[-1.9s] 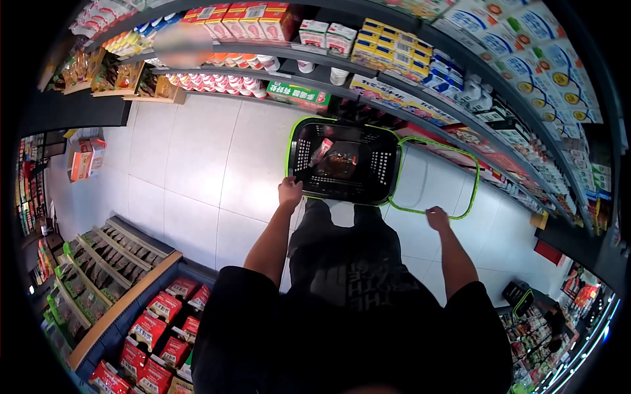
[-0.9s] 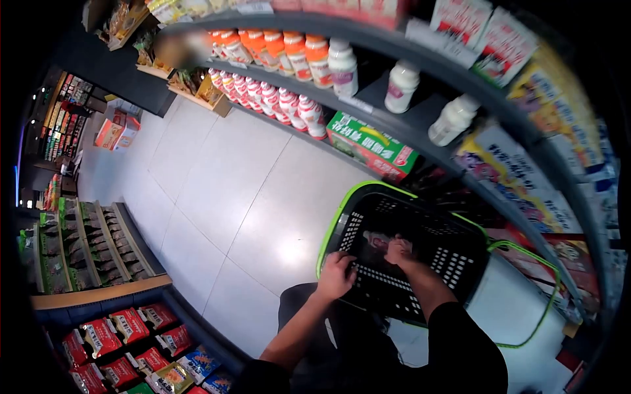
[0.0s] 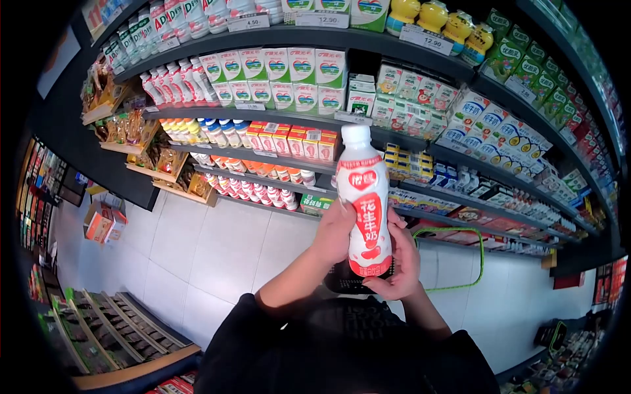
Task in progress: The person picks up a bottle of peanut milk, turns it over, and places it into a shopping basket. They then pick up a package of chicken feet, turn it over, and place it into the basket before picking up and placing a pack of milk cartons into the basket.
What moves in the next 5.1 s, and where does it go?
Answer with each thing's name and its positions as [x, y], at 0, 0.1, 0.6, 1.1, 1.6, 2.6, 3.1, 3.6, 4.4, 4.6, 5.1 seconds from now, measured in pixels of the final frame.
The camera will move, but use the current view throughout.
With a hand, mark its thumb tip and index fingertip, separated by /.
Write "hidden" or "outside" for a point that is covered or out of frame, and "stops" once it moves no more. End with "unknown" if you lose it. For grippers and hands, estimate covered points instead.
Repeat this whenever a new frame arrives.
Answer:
red and white peanut milk bottle: [363, 202] [341, 192] [300, 191] [311, 227] [313, 225] [176, 163] [176, 140] [183, 122] [125, 98] [132, 91] [141, 91]
left hand: [344, 198]/[386, 195] [301, 178]/[360, 179] [262, 170]/[318, 177] [305, 226]/[322, 226] [288, 213]/[329, 223] [158, 152]/[179, 153] [158, 134]/[181, 134] [183, 126]/[190, 117] [131, 103]/[129, 92] [136, 98]/[135, 88] [144, 96]/[147, 85]
right hand: [361, 281]/[388, 224] [343, 270]/[369, 226] [302, 250]/[321, 231] [318, 278]/[322, 266] [321, 281]/[331, 268] [185, 213]/[193, 201] [181, 193]/[187, 171] [181, 156]/[187, 146] [158, 134]/[163, 127] [164, 136]/[169, 130] [160, 132]/[165, 125]

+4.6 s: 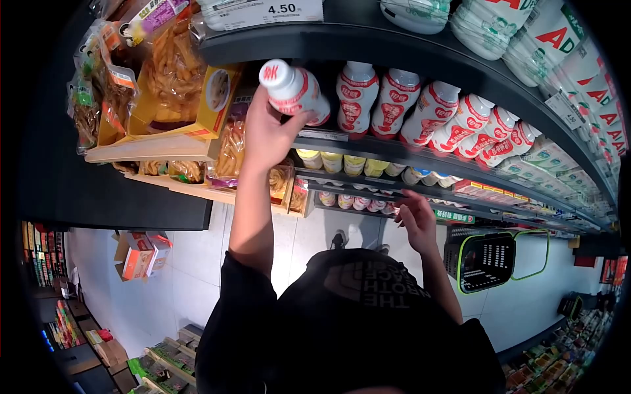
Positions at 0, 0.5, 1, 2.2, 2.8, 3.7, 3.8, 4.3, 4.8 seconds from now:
black shopping basket with green handles: [482, 260] [482, 260] [482, 260] [482, 260] [478, 259] [412, 278] [404, 278] [357, 277] [327, 284]
red and white peanut milk bottle: [296, 94] [316, 93] stops
left hand: [313, 115]/[296, 85] [326, 109]/[318, 78] [322, 121]/[308, 90] [400, 299]/[393, 292] [370, 301]/[361, 299] [336, 358]/[329, 355] [328, 359]/[321, 355] [258, 350]/[256, 348] [251, 343]/[249, 342]
right hand: [402, 209]/[404, 193] [389, 201]/[393, 183] [351, 171]/[350, 146] [455, 326]/[456, 329] [456, 281]/[461, 276] [421, 299]/[420, 298] [412, 300]/[410, 299] [347, 294]/[347, 294] [306, 302]/[305, 300]

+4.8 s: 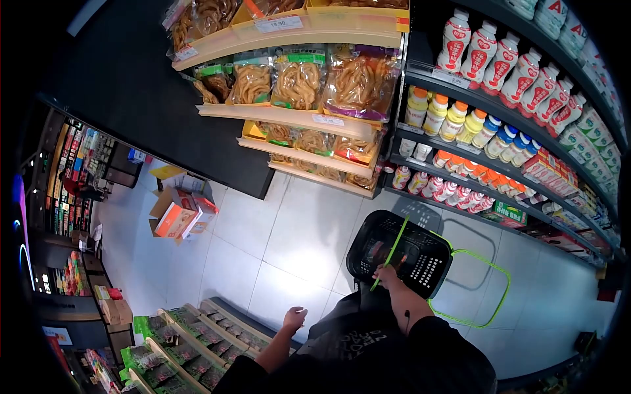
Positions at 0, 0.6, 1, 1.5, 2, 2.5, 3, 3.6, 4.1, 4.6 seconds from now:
black shopping basket with green handles: [399, 256] [388, 247] [366, 236] [343, 227] [343, 229] [327, 204] [191, 166] stops
orange-label chicken feet package: [385, 253] [385, 253] [385, 253] [385, 253] [385, 253] [341, 229] [332, 212] [245, 169] [245, 172] [296, 148]
left hand: [307, 310]/[302, 310] [290, 282]/[287, 282] [255, 248]/[253, 248] [271, 241]/[271, 240] [309, 246]/[311, 237] [321, 255]/[324, 245] [313, 225]/[323, 229] [236, 164]/[246, 149] [229, 155]/[242, 153] [253, 122]/[284, 126]
right hand: [378, 270]/[378, 268] [356, 262]/[358, 258] [333, 246]/[338, 244] [357, 271]/[359, 273] [352, 240]/[360, 242] [350, 228]/[356, 229] [343, 212]/[341, 211] [306, 229]/[315, 200] [286, 152]/[277, 164] [370, 109]/[338, 135]

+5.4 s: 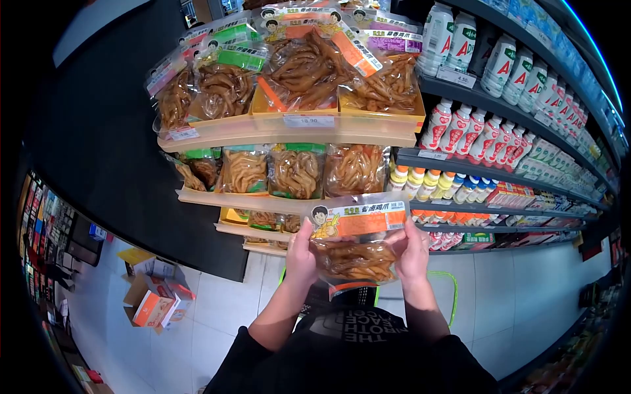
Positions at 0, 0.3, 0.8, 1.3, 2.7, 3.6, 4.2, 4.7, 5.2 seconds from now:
orange-label chicken feet package: [355, 246] [357, 245] [364, 237] [364, 252] [312, 266] [311, 268] [303, 269] [296, 264] [283, 265]
purple-label chicken feet package: [355, 169] [355, 169] [355, 169] [355, 169] [390, 177] [358, 170] [352, 171] [343, 168] [343, 168]
left hand: [307, 221]/[333, 217] [306, 231]/[325, 228] [326, 254]/[344, 263] [334, 270]/[343, 274] [304, 278]/[305, 269] [303, 281]/[304, 269] [295, 280]/[297, 270] [293, 279]/[295, 266] [253, 260]/[254, 244]
right hand: [412, 220]/[390, 242] [417, 221]/[394, 241] [418, 215]/[395, 232] [410, 225]/[395, 242] [405, 191]/[405, 191] [375, 177]/[384, 173] [360, 194]/[391, 174] [345, 234]/[327, 238] [311, 254]/[307, 243]

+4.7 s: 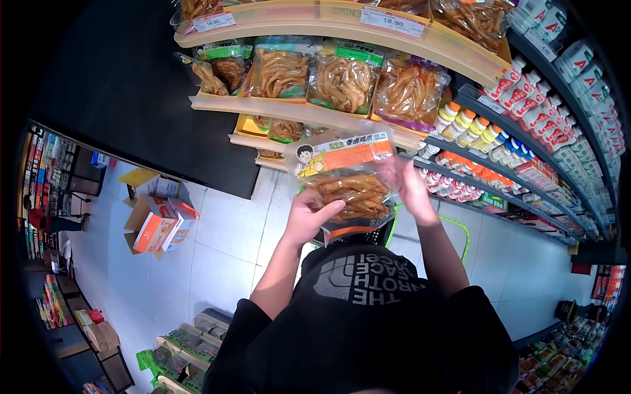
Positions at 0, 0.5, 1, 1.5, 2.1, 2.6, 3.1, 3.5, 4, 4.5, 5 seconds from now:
orange-label chicken feet package: [346, 186] [336, 186] [346, 167] [347, 162] [386, 176] [391, 175] [390, 157] [382, 131] outside outside outside
left hand: [342, 205]/[343, 189] [296, 177]/[297, 155] [304, 143]/[301, 118] [305, 138]/[305, 114] [341, 151]/[335, 120] [346, 148]/[340, 119] [339, 125]/[333, 95] [336, 96]/[330, 70] [334, 60]/[324, 32] [346, 13]/outside [385, 24]/outside
right hand: [409, 160]/[382, 161] [372, 177]/[366, 163] [384, 165]/[389, 144] [393, 156]/[403, 122] [445, 160]/[438, 136] [461, 159]/[447, 138] [467, 145]/[448, 122] [428, 145]/[435, 114] [470, 3]/outside outside outside/[428, 5]

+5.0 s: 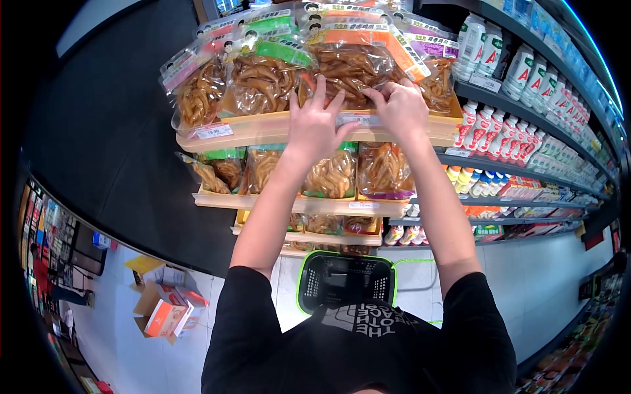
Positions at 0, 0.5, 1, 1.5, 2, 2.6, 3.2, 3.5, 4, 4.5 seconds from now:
black shopping basket with green handles: [347, 283] [347, 283] [347, 283] [354, 286] [349, 287] [349, 281] [349, 288] [338, 287] [311, 285] [289, 278]
orange-label chicken feet package: [350, 65] [347, 79] stops
left hand: [355, 126]/[342, 92] [323, 270]/[314, 254] [299, 319]/[297, 319] [392, 335]/[383, 331] [381, 326]/[373, 326] [387, 320]/[381, 321] [382, 304]/[383, 304] [357, 305]/[361, 307] [331, 305]/[338, 305] [322, 290]/[324, 294]
right hand: [369, 90]/[385, 96] [449, 208]/[453, 201] [464, 294]/[481, 295] [461, 292]/[473, 292] [462, 293]/[468, 295] [464, 262]/[462, 275] [378, 299]/[373, 311] [353, 301]/[349, 316] [326, 299]/[326, 311] [361, 268]/[360, 272]

